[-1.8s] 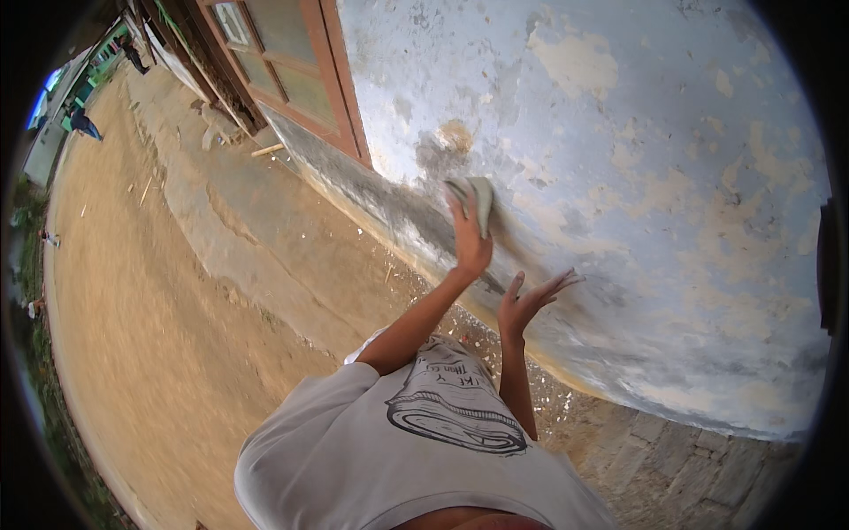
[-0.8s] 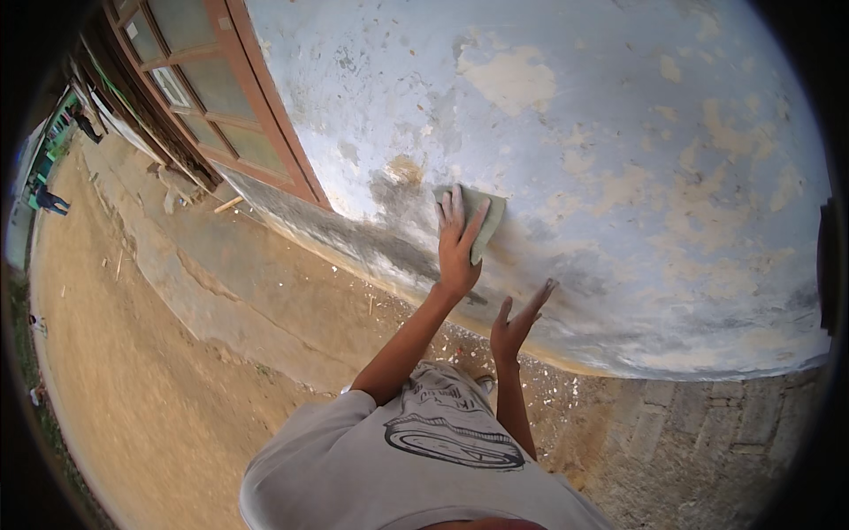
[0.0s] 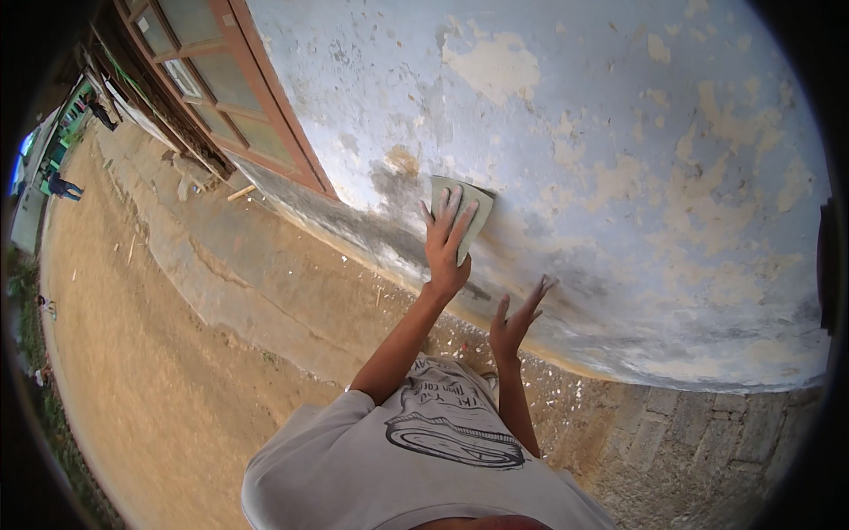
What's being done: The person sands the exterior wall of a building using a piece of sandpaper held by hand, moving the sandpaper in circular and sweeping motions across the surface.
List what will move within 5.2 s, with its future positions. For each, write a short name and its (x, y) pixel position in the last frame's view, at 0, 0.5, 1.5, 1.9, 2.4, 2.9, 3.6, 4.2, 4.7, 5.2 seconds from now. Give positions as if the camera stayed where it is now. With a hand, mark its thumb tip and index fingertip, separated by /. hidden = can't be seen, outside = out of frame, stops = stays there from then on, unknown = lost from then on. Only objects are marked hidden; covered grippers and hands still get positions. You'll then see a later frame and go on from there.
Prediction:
grey-green sandpaper sheet: (462, 212) (459, 200) (467, 202) (457, 195) (459, 199) (465, 208) (455, 193) (481, 197) (462, 189) (446, 185)
left hand: (455, 241)/(474, 202) (455, 225)/(474, 186) (457, 239)/(480, 191) (450, 230)/(469, 183) (451, 233)/(468, 187) (453, 240)/(474, 194) (452, 225)/(458, 179) (481, 224)/(478, 183) (471, 206)/(464, 178) (460, 198)/(453, 168)

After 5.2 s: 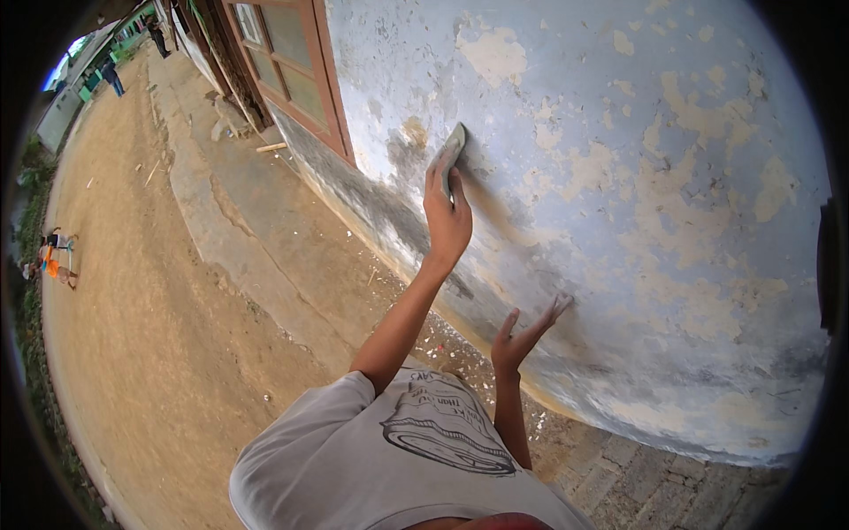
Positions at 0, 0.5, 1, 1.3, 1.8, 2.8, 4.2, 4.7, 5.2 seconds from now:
grey-green sandpaper sheet: (448, 160) (470, 167) (473, 163) (462, 162) (442, 244) (436, 329) (414, 254) (445, 185) (444, 186)
left hand: (458, 175)/(458, 147) (472, 189)/(472, 155) (466, 193)/(472, 152) (452, 180)/(456, 145) (442, 252)/(446, 245) (422, 328)/(424, 316) (368, 207)/(377, 208) (387, 154)/(384, 122) (397, 166)/(390, 133)
right hand: (518, 310)/(560, 295) (513, 304)/(555, 291) (511, 304)/(551, 290) (503, 298)/(545, 284) (463, 282)/(478, 270) (428, 345)/(443, 338) (408, 263)/(428, 242) (432, 207)/(455, 168) (435, 193)/(458, 172)

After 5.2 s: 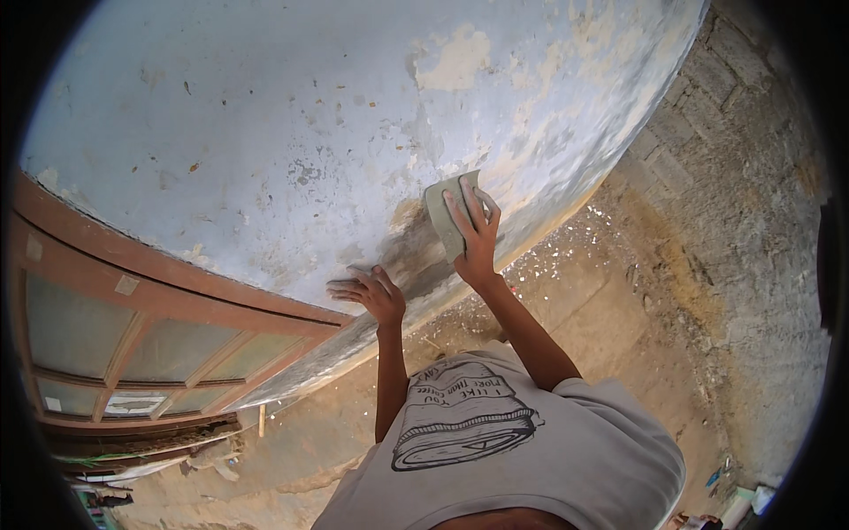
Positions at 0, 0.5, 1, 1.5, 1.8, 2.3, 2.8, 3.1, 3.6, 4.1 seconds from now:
grey-green sandpaper sheet: (452, 212) (463, 201) (462, 196) (462, 191) (451, 205) (445, 198) (451, 192) (454, 191) (459, 187) (474, 188)
right hand: (452, 224)/(447, 191) (462, 209)/(461, 178) (464, 220)/(460, 174) (462, 218)/(455, 171) (449, 231)/(442, 182) (450, 223)/(431, 179) (444, 211)/(443, 176) (445, 204)/(447, 171) (451, 201)/(450, 169) (467, 205)/(458, 175)

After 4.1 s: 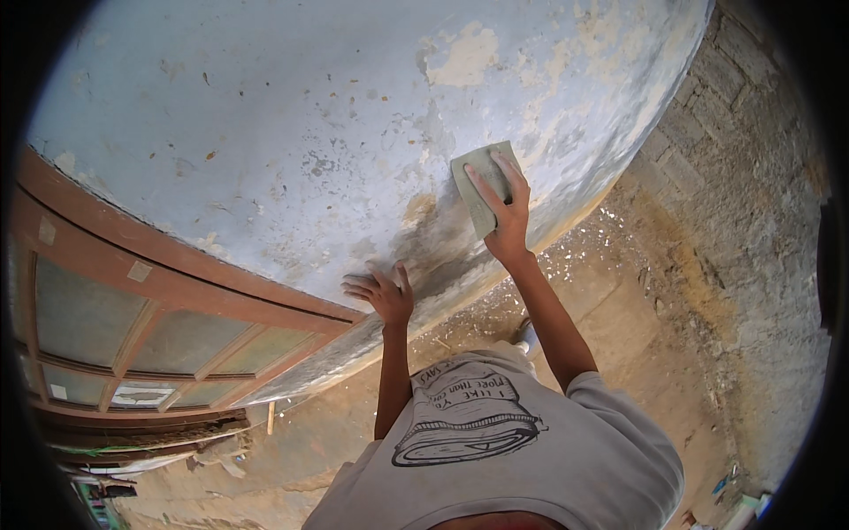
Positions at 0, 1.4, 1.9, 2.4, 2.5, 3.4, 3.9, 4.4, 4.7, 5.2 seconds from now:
grey-green sandpaper sheet: (487, 185) (488, 200) (481, 188) (470, 187) (462, 194) (496, 174) (505, 166) (478, 189) (448, 241) (492, 235)
right hand: (480, 203)/(471, 172) (479, 209)/(476, 181) (475, 205)/(485, 167) (469, 208)/(477, 167) (469, 208)/(476, 167) (491, 197)/(496, 151) (503, 182)/(501, 143) (470, 209)/(470, 168) (455, 249)/(438, 229) (507, 227)/(501, 229)

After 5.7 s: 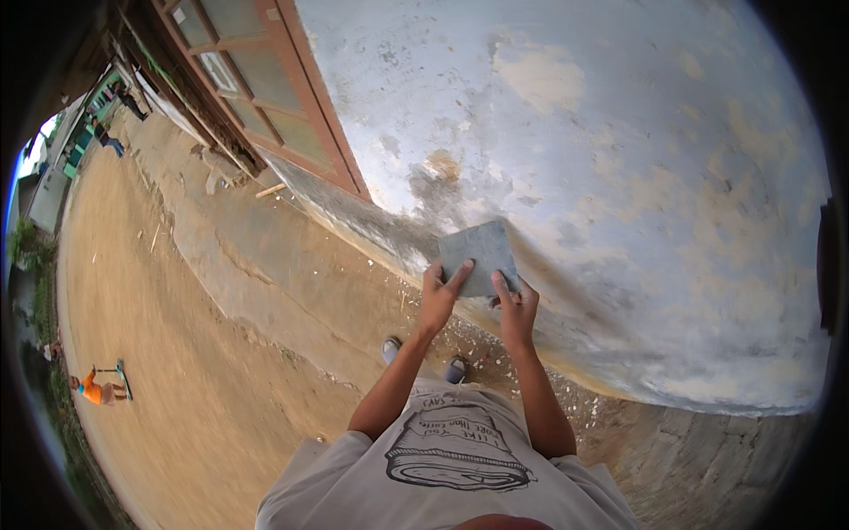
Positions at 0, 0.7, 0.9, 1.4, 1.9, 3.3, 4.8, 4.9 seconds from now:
grey-green sandpaper sheet: (478, 258) (502, 221) (510, 220) (518, 212) (504, 186) (502, 196) (513, 206) (520, 213)
left hand: (468, 265)/(463, 252) (502, 242)/(499, 199) (507, 242)/(505, 197) (515, 230)/(508, 191) (515, 219)/(498, 178) (497, 218)/(499, 175) (488, 217)/(513, 179) (492, 222)/(518, 184)
right hand: (495, 274)/(492, 270) (554, 272)/(570, 253) (563, 273)/(584, 253) (567, 273)/(588, 251) (566, 268)/(586, 248) (553, 292)/(564, 277) (540, 303)/(553, 292) (541, 300)/(554, 289)

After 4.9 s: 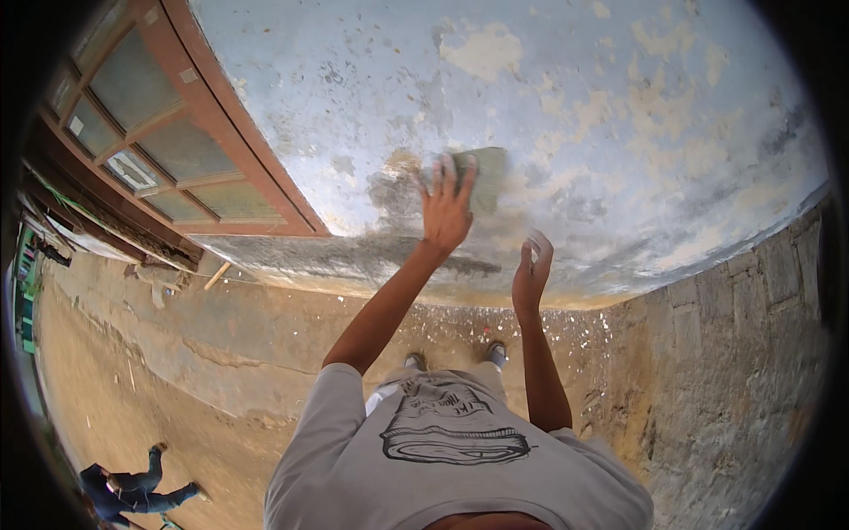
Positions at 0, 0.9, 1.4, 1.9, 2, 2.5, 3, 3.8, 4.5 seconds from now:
grey-green sandpaper sheet: (476, 179) (450, 172) (441, 161) (453, 180) (454, 177) (440, 157) (450, 187) (461, 166) (456, 234)
left hand: (454, 198)/(466, 154) (439, 190)/(438, 150) (448, 186)/(427, 145) (450, 195)/(437, 152) (454, 197)/(439, 153) (457, 186)/(433, 140) (458, 203)/(437, 159) (467, 182)/(444, 143) (461, 251)/(453, 221)
right hand: (528, 244)/(533, 230) (542, 211)/(571, 182) (531, 217)/(565, 187) (527, 220)/(558, 190) (527, 219)/(559, 190) (527, 223)/(556, 193) (523, 221)/(556, 191) (521, 216)/(560, 189) (516, 253)/(535, 228)

